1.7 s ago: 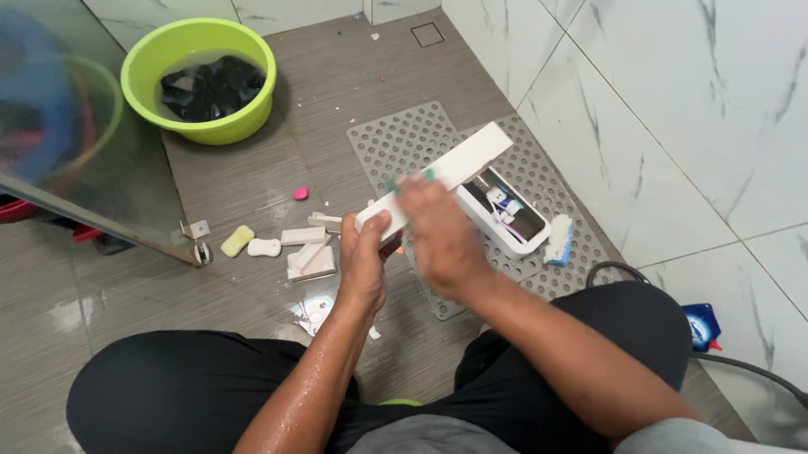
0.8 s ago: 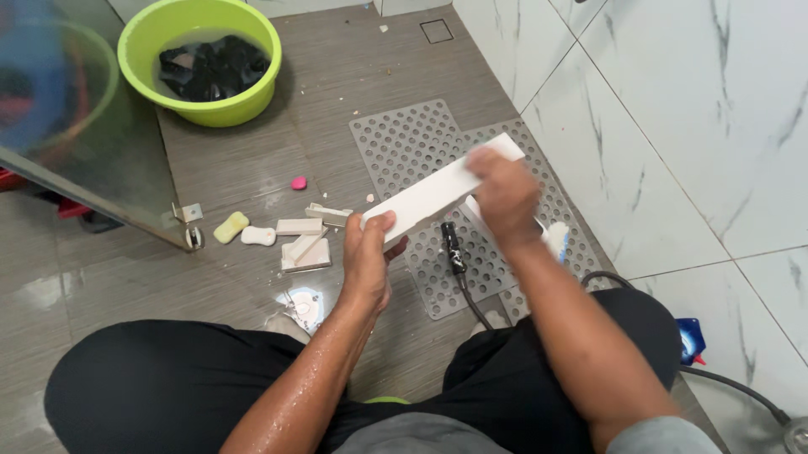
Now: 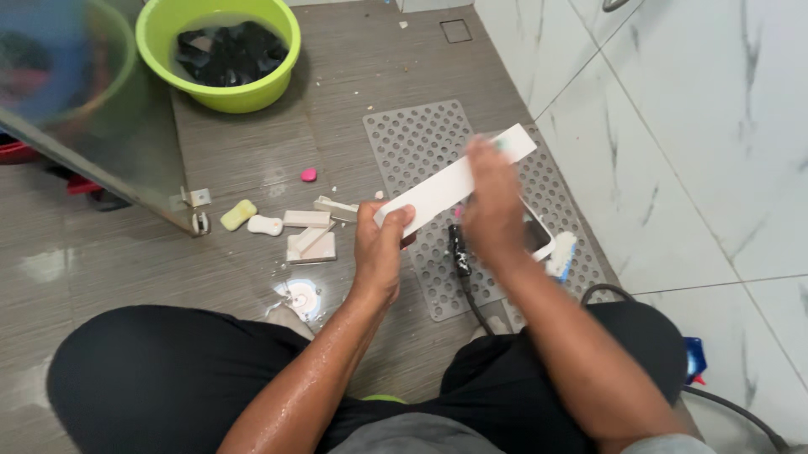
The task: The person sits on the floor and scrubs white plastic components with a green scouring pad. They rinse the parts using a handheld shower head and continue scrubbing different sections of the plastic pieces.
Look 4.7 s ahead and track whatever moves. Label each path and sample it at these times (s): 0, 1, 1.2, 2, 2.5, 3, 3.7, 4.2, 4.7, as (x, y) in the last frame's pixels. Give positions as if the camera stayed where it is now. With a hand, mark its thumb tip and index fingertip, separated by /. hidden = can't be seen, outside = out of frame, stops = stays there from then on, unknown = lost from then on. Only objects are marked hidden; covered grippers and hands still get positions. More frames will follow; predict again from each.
white plastic two-compartment holder: (452, 183) (447, 182) (449, 187) (439, 227) (448, 235) (424, 237) (426, 235) (438, 226) (426, 218)
green scouring pad: (500, 146) hidden hidden (474, 196) (454, 211) (437, 193) (454, 209) (464, 221) (456, 235)
left hand: (404, 207)/(398, 208) (397, 210)/(391, 206) (405, 209)/(395, 205) (461, 274)/(430, 182) (450, 275)/(424, 186) (441, 260)/(419, 185) (438, 266)/(418, 184) (455, 281)/(432, 180) (443, 208)/(414, 180)
right hand: (470, 182)/(462, 147) (491, 183)/(472, 140) (479, 185)/(465, 142) (451, 202)/(460, 173) (469, 215)/(427, 177) (437, 206)/(442, 169) (450, 171)/(437, 167) (454, 168)/(435, 188) (485, 189)/(451, 174)

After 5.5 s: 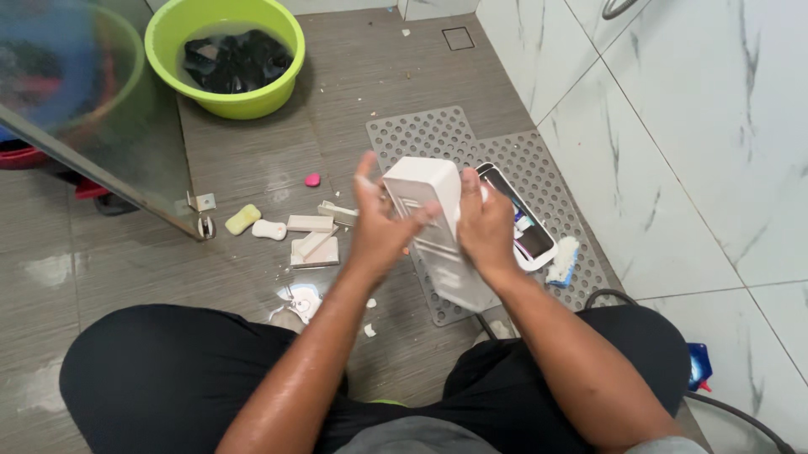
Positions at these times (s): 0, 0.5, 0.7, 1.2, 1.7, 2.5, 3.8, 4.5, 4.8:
white plastic two-compartment holder: (436, 231) (431, 260) (379, 215) (361, 206) (365, 206) (368, 215) (394, 191) (382, 190) (376, 190)
green scouring pad: (433, 236) (417, 234) (411, 233) hidden hidden (462, 232) (433, 259) (425, 263) (420, 261)
left hand: (432, 202)/(369, 155) (437, 209)/(401, 172) (358, 173)/(325, 152) (318, 178)/(285, 167) (354, 183)/(372, 182) (331, 202)/(369, 184) (376, 189)/(412, 175) (364, 186)/(397, 167) (348, 186)/(380, 159)
right hand: (467, 175)/(451, 205) (443, 196)/(440, 206) (406, 245)/(413, 207) (398, 260)/(406, 213) (405, 263)/(408, 232) (404, 265)/(405, 220) (437, 258)/(434, 240) (422, 259)/(430, 256) (419, 279)/(427, 277)

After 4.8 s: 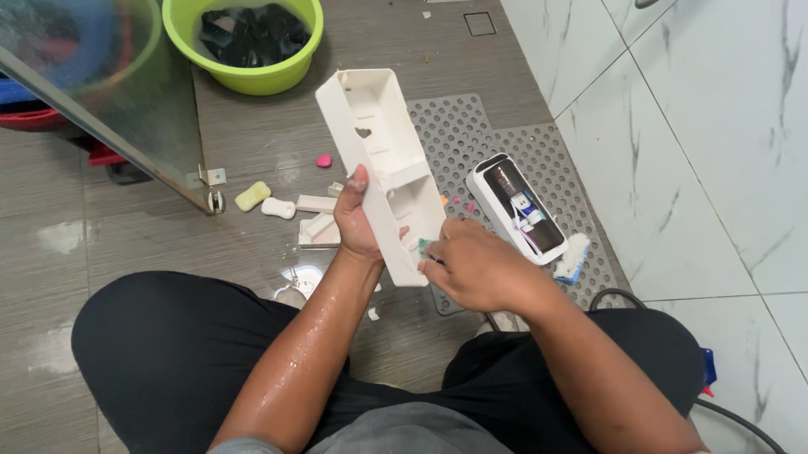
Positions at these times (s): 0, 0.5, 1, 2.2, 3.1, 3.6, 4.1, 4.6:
white plastic two-compartment holder: (385, 175) (386, 179) (419, 209) (434, 249) (433, 244) (449, 272) (453, 275) (446, 248)
green scouring pad: (427, 248) (420, 256) (454, 220) hidden (441, 229) (440, 195) (450, 185) (482, 172)
left hand: (357, 170)/(390, 144) (364, 173)/(392, 150) (400, 193)/(436, 194) (440, 219)/(453, 194) (421, 200)/(427, 162) (421, 205)/(439, 184) (431, 202)/(466, 206) (395, 172)/(417, 153)
right hand: (426, 266)/(434, 265) (427, 272)/(411, 258) (463, 227)/(457, 212) (473, 235)/(459, 226) (433, 237)/(426, 235) (438, 212)/(430, 198) (447, 191)/(464, 205) (489, 198)/(483, 182)

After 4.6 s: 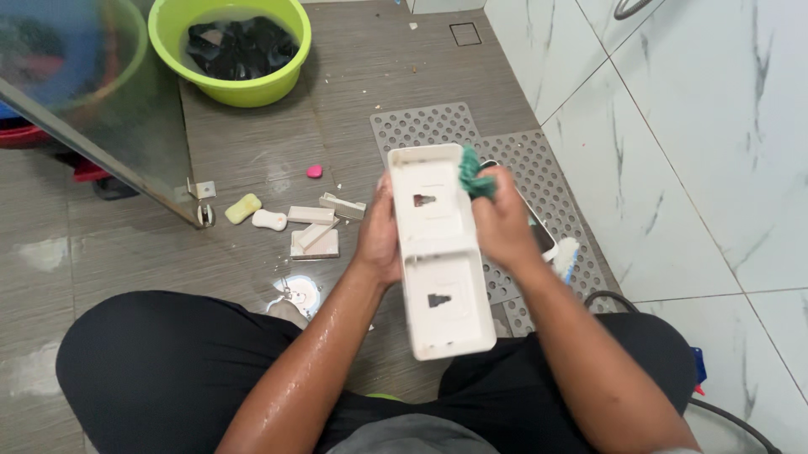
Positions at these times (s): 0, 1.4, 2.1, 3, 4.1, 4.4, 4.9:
white plastic two-compartment holder: (441, 251) (422, 243) (436, 221) (445, 230) (435, 234) (433, 217) (440, 214)
green scouring pad: (475, 175) (446, 194) (454, 162) (480, 150) (446, 158) (435, 181) (475, 168)
left hand: (388, 177)/(409, 158) (397, 193)/(393, 178) (428, 206)/(454, 208) (428, 212)/(465, 221) (437, 220)/(448, 214) (429, 209)/(443, 193) (411, 202)/(451, 202)
right hand: (482, 201)/(476, 185) (431, 220)/(456, 175) (457, 184)/(451, 160) (479, 170)/(488, 144) (449, 180)/(436, 169) (446, 200)/(433, 190) (481, 176)/(475, 140)

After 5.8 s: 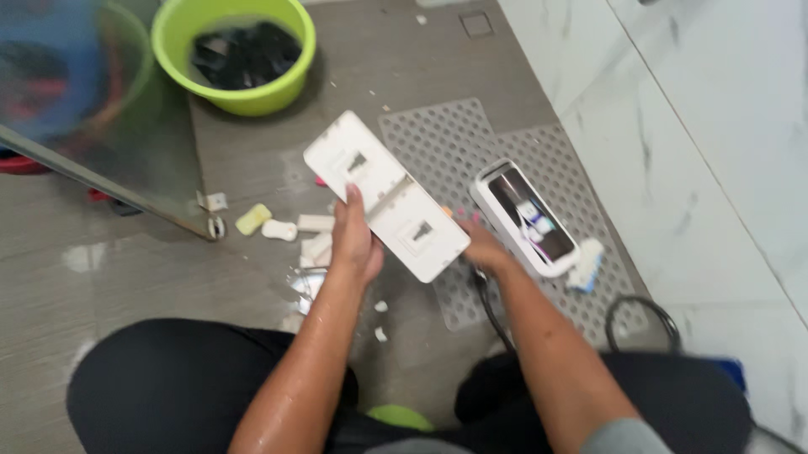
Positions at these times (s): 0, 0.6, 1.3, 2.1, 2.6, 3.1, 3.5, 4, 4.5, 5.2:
white plastic two-compartment holder: (386, 195) (390, 174) (403, 228) (406, 239) (417, 242) (419, 242) (409, 228) (403, 240) (405, 236) (388, 243)
green scouring pad: (432, 238) (416, 260) stops
black handheld shower head with hose: (480, 275) (462, 233) (489, 288) (510, 394) (486, 357) (471, 360) (491, 324) (488, 366) (478, 327) (456, 323)
left hand: (351, 187)/(365, 180) (375, 178)/(366, 165) (398, 218)/(374, 198) (411, 250)/(402, 231) (379, 207)/(369, 193) (384, 211)/(362, 193) (373, 204)/(359, 186) (396, 221)/(373, 195) (399, 248)/(394, 225) (383, 248)/(390, 224)
right hand: (447, 240)/(449, 232) (453, 250)/(467, 240) (476, 222)/(451, 186) (483, 257)/(458, 217) (478, 251)/(463, 201) (465, 243)/(456, 196) (481, 234)/(468, 197) (483, 242)/(463, 194) (473, 243)/(455, 210) (456, 256)/(440, 228)

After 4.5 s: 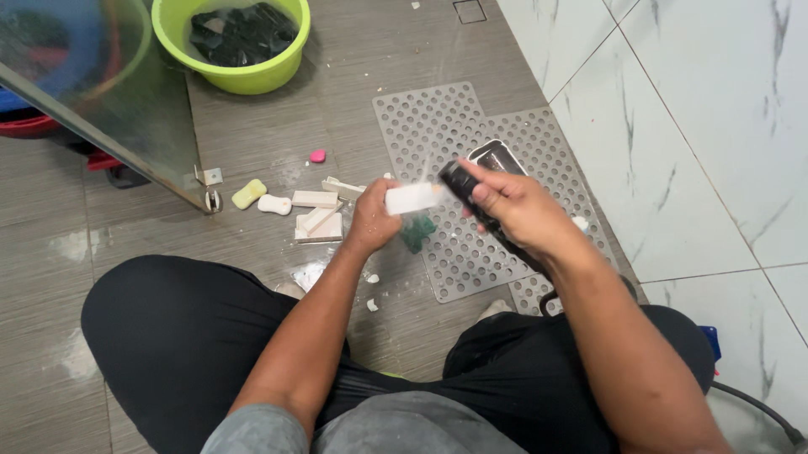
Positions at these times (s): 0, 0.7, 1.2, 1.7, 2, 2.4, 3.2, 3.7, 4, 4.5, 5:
white plastic two-compartment holder: (407, 202) (389, 210) (423, 196) (425, 194) (422, 176) (425, 177) (420, 174) (435, 178) (436, 182) stops
black handheld shower head with hose: (468, 194) (452, 217) (472, 197) (490, 182) (501, 179) (514, 172) (493, 175) (478, 201) (480, 197) (473, 192) (468, 195)
left hand: (400, 212)/(396, 190) (384, 215)/(392, 193) (405, 211)/(404, 181) (394, 192)/(384, 164) (365, 170)/(361, 163) (366, 171)/(356, 166) (402, 213)/(414, 197) (413, 222)/(423, 225) (417, 227)/(426, 230) (414, 225)/(423, 233) (414, 229)/(421, 235)
right hand: (470, 189)/(454, 163) (454, 208)/(439, 185) (470, 199)/(461, 175) (491, 194)/(488, 160) (499, 180)/(493, 150) (511, 168)/(512, 143) (492, 172)/(487, 145) (482, 192)/(466, 175) (479, 192)/(464, 172) (472, 189)/(459, 170) (470, 192)/(455, 173)

